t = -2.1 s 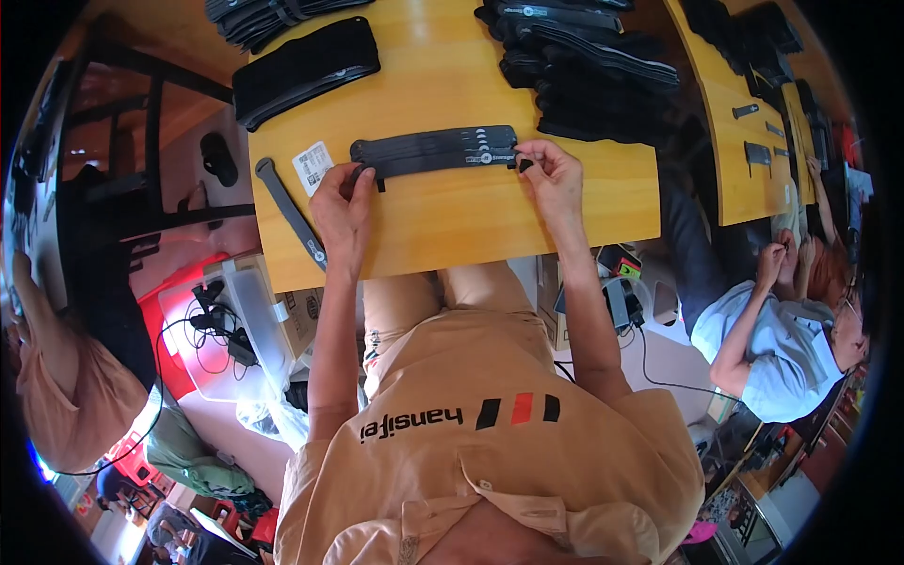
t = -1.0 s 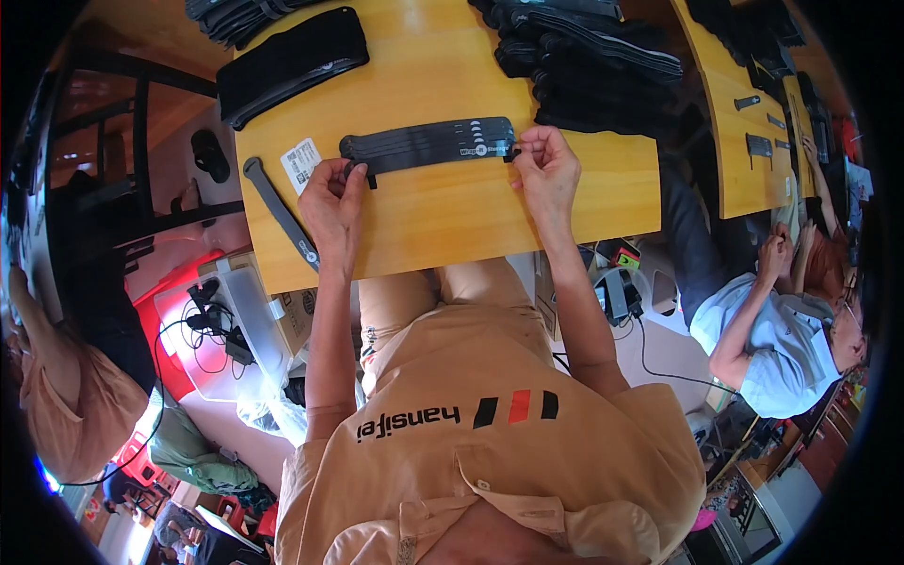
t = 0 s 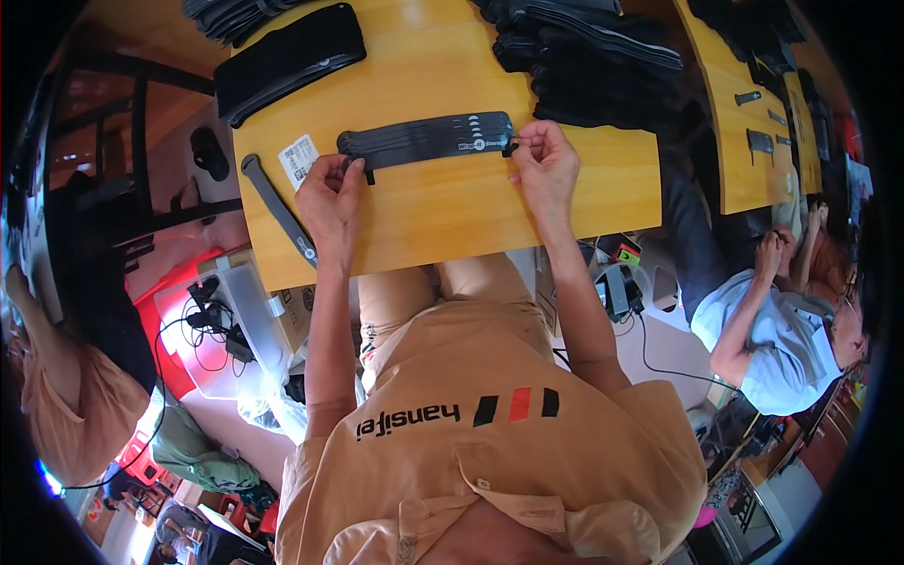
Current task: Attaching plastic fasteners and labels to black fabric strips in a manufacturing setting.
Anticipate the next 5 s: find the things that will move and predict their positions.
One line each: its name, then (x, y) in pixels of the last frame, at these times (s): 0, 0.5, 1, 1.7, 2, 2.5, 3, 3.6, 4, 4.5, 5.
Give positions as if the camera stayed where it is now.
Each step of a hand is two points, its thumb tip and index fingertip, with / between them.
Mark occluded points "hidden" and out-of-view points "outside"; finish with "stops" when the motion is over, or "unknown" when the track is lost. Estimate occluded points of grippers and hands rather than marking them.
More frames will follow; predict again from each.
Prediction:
thin stack of black logo straps: (278, 210) (278, 210) (278, 210) (278, 210) (278, 210) (278, 210) (278, 210) (278, 210) (278, 210) (300, 214) (321, 248)
right hand: (517, 144)/(519, 135) (517, 144)/(521, 136) (515, 143)/(520, 139) (513, 140)/(519, 137) (513, 138)/(518, 135) (507, 129)/(514, 126) (459, 166)/(463, 121) (463, 162)/(484, 114) (389, 257)/(388, 218) (343, 252)/(341, 227) (413, 289)/(407, 275)

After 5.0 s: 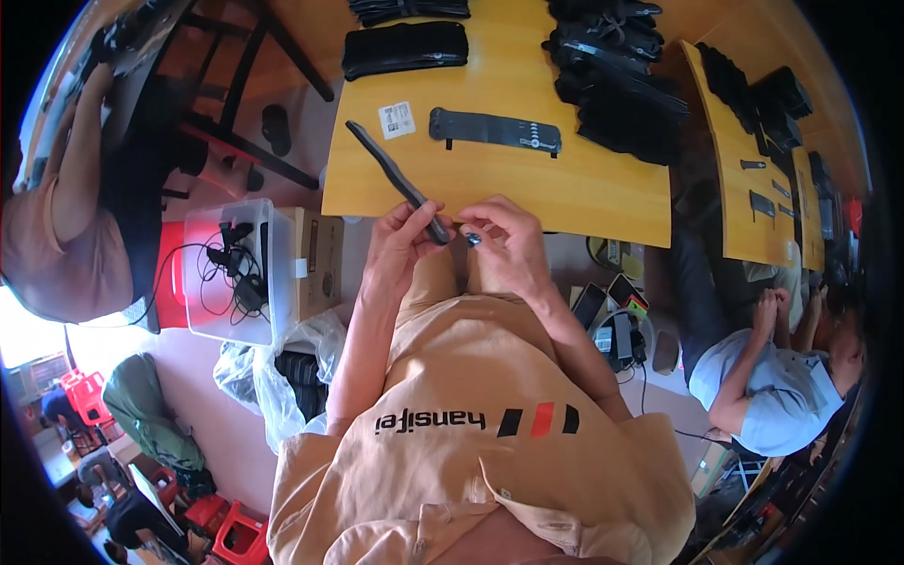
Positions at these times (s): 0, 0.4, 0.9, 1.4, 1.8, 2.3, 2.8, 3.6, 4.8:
thin stack of black logo straps: (397, 179) (403, 181) (407, 178) (408, 185) (414, 193) (420, 196) (408, 198) (403, 181) (432, 192)
left hand: (425, 205)/(435, 205) (443, 210)/(449, 207) (460, 216)/(456, 214) (454, 212)/(455, 214) (467, 242)/(457, 256) (455, 242)/(453, 266) (457, 237)/(436, 259) (450, 242)/(447, 254) (450, 237)/(441, 265)
right hand: (465, 231)/(464, 215) (472, 248)/(468, 235) (482, 248)/(475, 239) (479, 242)/(476, 236) (476, 247)/(475, 243) (468, 249)/(467, 243) (464, 241)/(463, 235) (466, 237)/(464, 233) (492, 252)/(483, 247)

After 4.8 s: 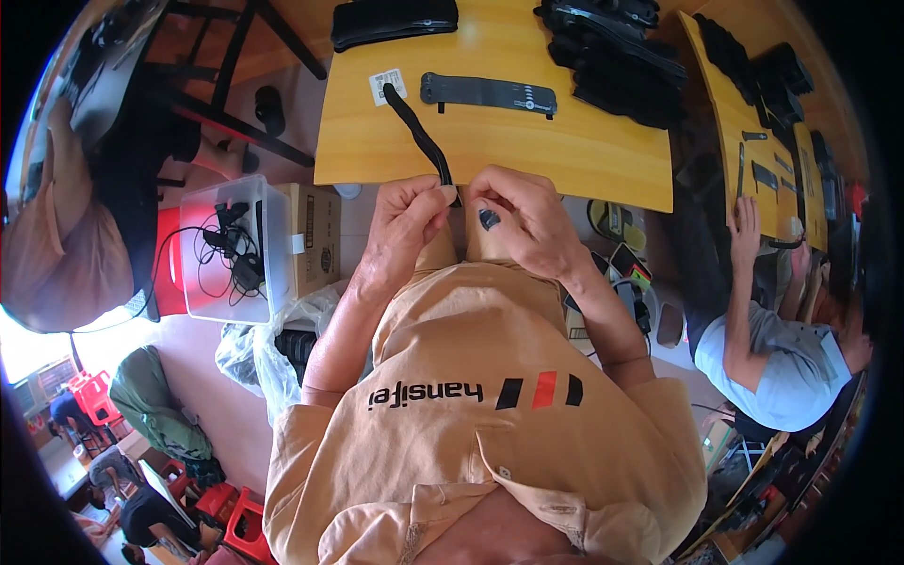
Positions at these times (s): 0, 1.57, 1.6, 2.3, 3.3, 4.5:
thin stack of black logo straps: (425, 143) (412, 126) (410, 126) (439, 148) (460, 175) (457, 184)
left hand: (445, 190)/(437, 219) (459, 190)/(449, 218) (460, 190)/(449, 218) (460, 196)/(441, 218) (463, 212)/(445, 247) (467, 196)/(461, 240)
right hand: (490, 205)/(480, 200) (483, 199)/(478, 198) (482, 199)/(477, 199) (470, 207)/(469, 215) (469, 231)/(490, 223) (483, 207)/(491, 230)

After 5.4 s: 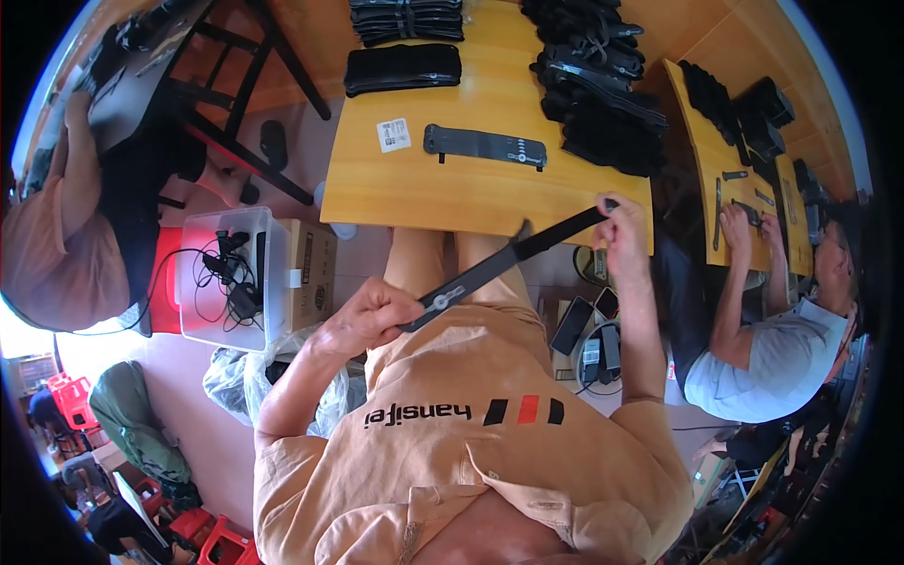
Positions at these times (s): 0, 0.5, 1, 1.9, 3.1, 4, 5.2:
thin stack of black logo straps: (465, 284) (333, 200) (360, 172) stops
black strap with white logo: (555, 234) (601, 258) (599, 252) (482, 200) (483, 165) stops
left hand: (413, 314)/(392, 334) (322, 241)/(334, 266) (364, 218)/(381, 249) (433, 197)/(431, 204) (426, 156)/(424, 159) stops
right hand: (607, 203)/(594, 203) (668, 213)/(660, 221) (646, 240)/(641, 234) (549, 206)/(543, 196) (541, 178)/(542, 172) stops

